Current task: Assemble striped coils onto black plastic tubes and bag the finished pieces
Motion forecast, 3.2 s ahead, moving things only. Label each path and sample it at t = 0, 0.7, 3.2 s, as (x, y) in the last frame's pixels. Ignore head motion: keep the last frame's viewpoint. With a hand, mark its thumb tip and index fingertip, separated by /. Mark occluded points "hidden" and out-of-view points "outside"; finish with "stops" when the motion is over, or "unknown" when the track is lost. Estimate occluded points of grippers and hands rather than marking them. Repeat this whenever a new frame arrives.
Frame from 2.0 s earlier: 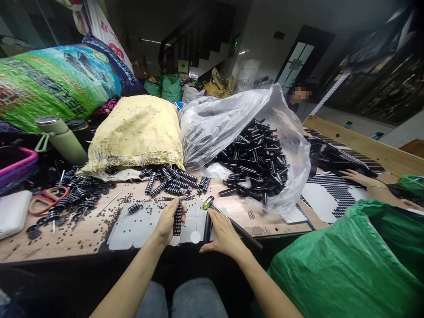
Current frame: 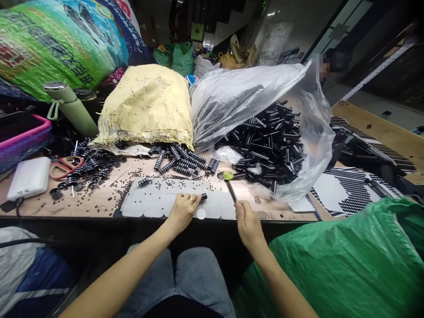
small mallet with yellow tip: (233, 195) (213, 199) (241, 199)
right hand: (235, 206)/(232, 210) (217, 207)/(216, 215) unknown

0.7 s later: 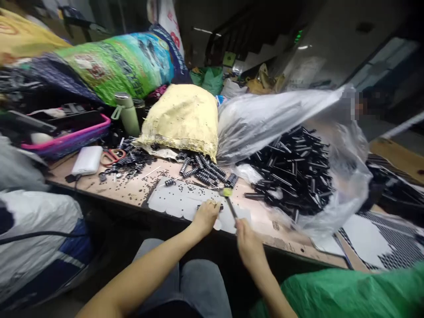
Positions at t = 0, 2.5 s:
small mallet with yellow tip: (234, 213) (258, 221)

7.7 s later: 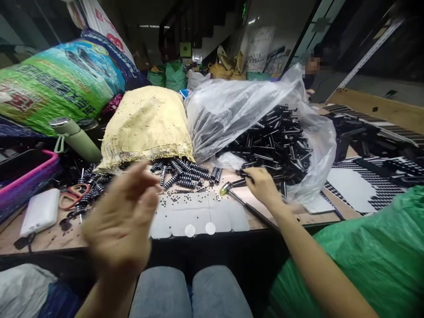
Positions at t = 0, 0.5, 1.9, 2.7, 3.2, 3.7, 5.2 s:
small mallet with yellow tip: (248, 206) (248, 206) (248, 206) (248, 206) (248, 206) (248, 206) (205, 230)
black and white striped coil: hidden hidden (204, 200) (183, 198) (186, 217) (195, 228) (190, 219)
black plastic tube: (244, 174) (209, 210) (216, 215) (211, 220) (214, 222) (201, 223) (200, 212)
right hand: (251, 178)/(245, 171) (206, 232)/(206, 201) (209, 232)/(216, 200) (205, 245)/(211, 202) (206, 251)/(214, 203) (197, 253)/(199, 201) (216, 234)/(218, 245)

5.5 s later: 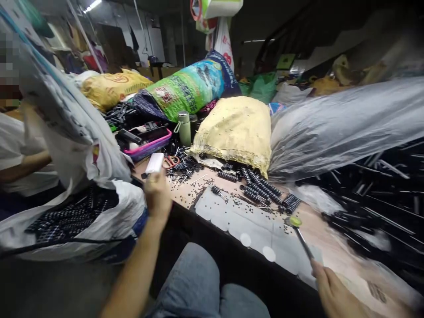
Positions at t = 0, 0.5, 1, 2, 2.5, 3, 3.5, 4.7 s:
small mallet with yellow tip: (307, 250) (309, 250) (328, 267) stops
black and white striped coil: hidden hidden (237, 192) (255, 220) (255, 220) (256, 219) (254, 214) (258, 238)
black plastic tube: hidden hidden hidden hidden hidden hidden (357, 222) (266, 241)
left hand: (165, 185)/(167, 174) (222, 173)/(222, 170) (236, 194)/(239, 194) (259, 224)/(259, 217) (259, 225)/(258, 218) (259, 224)/(260, 215) (268, 219)/(263, 212) (270, 219)/(271, 225)
right hand: (312, 265)/(310, 270) (314, 261)/(322, 265) (354, 221)/(352, 218) unknown

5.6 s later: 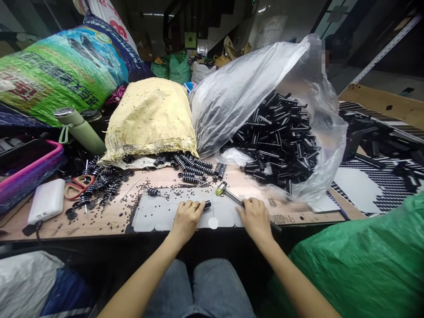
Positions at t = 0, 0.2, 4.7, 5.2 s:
right hand: (235, 208)/(237, 201) (244, 210)/(242, 213) unknown

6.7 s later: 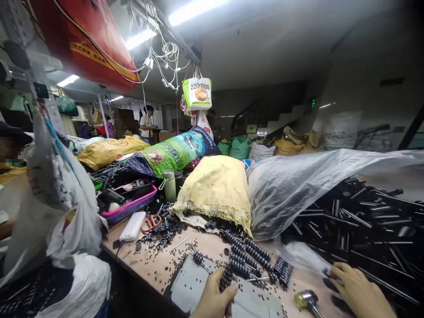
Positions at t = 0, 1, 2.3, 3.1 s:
black and white striped coil: (227, 277) (223, 281) outside outside
black plastic tube: (333, 284) (244, 292) outside (251, 317)
left hand: (239, 283)/(234, 278) (237, 287)/(233, 288) (241, 285)/(248, 284) outside/(253, 301)
right hand: (333, 275)/(330, 276) (249, 301)/(250, 300) outside/(253, 289) outside/(254, 298)

